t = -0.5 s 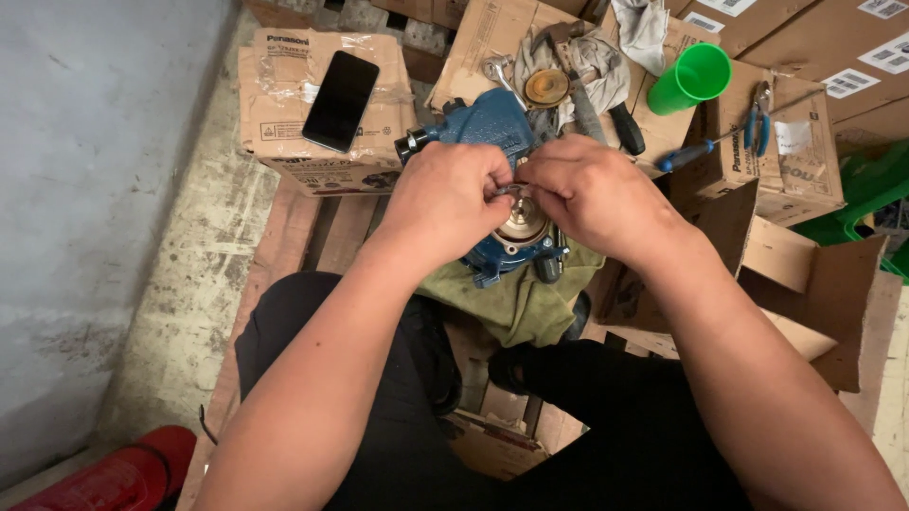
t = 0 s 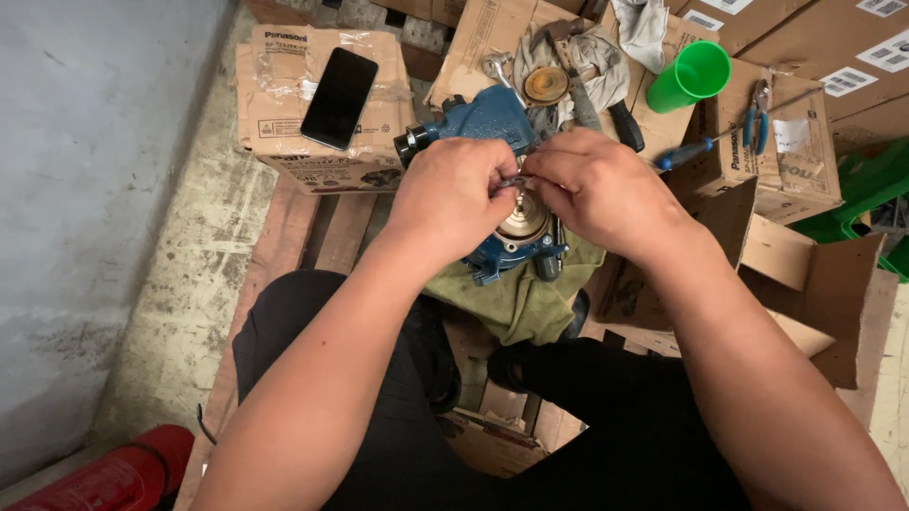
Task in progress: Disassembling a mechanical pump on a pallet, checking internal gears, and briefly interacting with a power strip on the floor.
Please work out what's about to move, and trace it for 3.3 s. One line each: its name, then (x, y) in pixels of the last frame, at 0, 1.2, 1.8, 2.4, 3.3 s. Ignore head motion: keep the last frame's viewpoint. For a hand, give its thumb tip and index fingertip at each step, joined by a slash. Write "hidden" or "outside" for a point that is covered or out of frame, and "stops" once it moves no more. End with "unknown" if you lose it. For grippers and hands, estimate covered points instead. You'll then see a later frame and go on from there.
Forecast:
right hand: (534, 184)/(527, 177) (543, 189)/(538, 179) (540, 192)/(537, 180) (549, 188)/(544, 179) (551, 190)/(545, 179)

